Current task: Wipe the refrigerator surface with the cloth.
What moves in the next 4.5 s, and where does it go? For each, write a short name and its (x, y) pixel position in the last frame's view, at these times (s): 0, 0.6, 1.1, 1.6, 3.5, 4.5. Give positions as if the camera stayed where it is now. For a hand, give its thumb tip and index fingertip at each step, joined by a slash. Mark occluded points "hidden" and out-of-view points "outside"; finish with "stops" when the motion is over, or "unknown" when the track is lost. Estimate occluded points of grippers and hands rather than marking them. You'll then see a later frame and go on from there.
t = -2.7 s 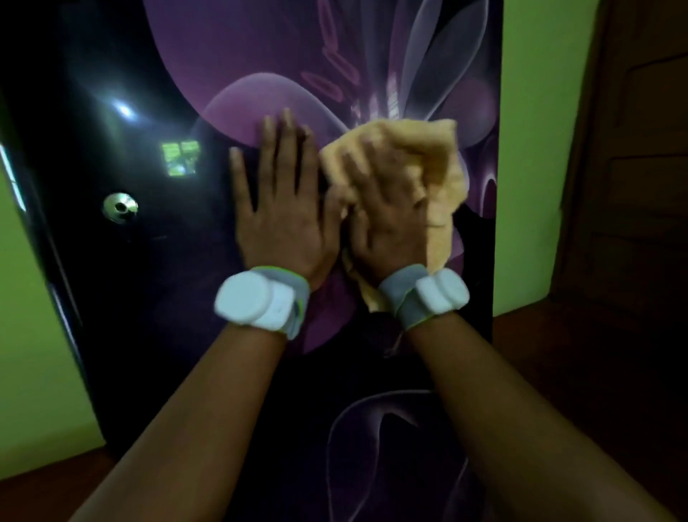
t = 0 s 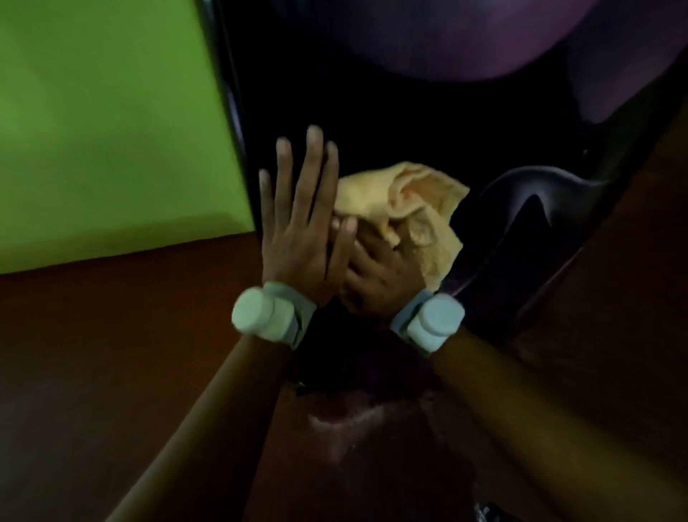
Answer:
light orange cloth: (406, 215) (534, 249) (607, 223) (614, 223) hidden hidden
left hand: (349, 224)/(321, 165) (505, 251)/(500, 199) (578, 191)/(605, 145) (648, 154)/(667, 101) unknown
right hand: (335, 279)/(331, 255) (476, 249)/(484, 216) (568, 214)/(604, 177) (587, 204)/(618, 176) unknown

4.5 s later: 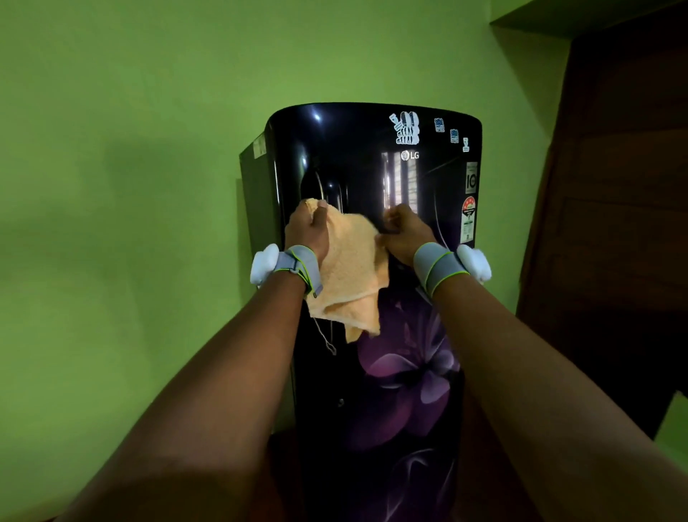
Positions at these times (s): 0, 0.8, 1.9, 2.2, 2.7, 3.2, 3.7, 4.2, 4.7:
light orange cloth: (348, 267) (381, 294) (409, 301) (397, 290) (396, 295) (393, 301) (404, 316) (388, 283) (380, 278)
left hand: (321, 198)/(320, 216) (349, 246)/(342, 237) (375, 246)/(369, 245) (366, 233)/(369, 239) (370, 218)/(375, 226) (366, 228)/(375, 224) (398, 233)/(403, 227) (365, 231)/(382, 231) (372, 206)/(368, 217)
right hand: (372, 238)/(374, 220) (412, 225)/(401, 220) (407, 224)/(415, 216) (386, 238)/(402, 234) (386, 263)/(380, 237) (402, 208)/(408, 205) (388, 227)/(399, 214) (411, 228)/(412, 217) (373, 245)/(383, 214)

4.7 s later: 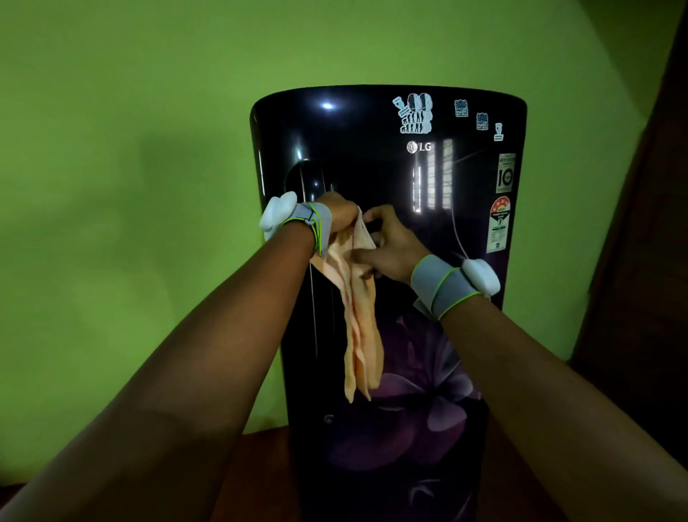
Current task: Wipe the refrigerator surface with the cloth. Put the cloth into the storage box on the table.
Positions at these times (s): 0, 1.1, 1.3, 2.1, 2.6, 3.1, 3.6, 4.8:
light orange cloth: (357, 296) (362, 293) (347, 281) (375, 249) (382, 257) (361, 257) (319, 282) (119, 298)
left hand: (355, 209)/(353, 221) (369, 249)/(337, 243) (363, 219)/(328, 219) (359, 218)/(355, 217) (341, 225)/(347, 229) (353, 250)/(337, 232) (336, 215)/(327, 248) (53, 267)/(77, 303)
right hand: (344, 258)/(362, 221) (381, 215)/(386, 234) (385, 256)/(395, 242) (383, 250)/(387, 240) (401, 260)/(398, 251) (384, 212)/(383, 223) (327, 199)/(328, 222) (137, 247)/(141, 264)

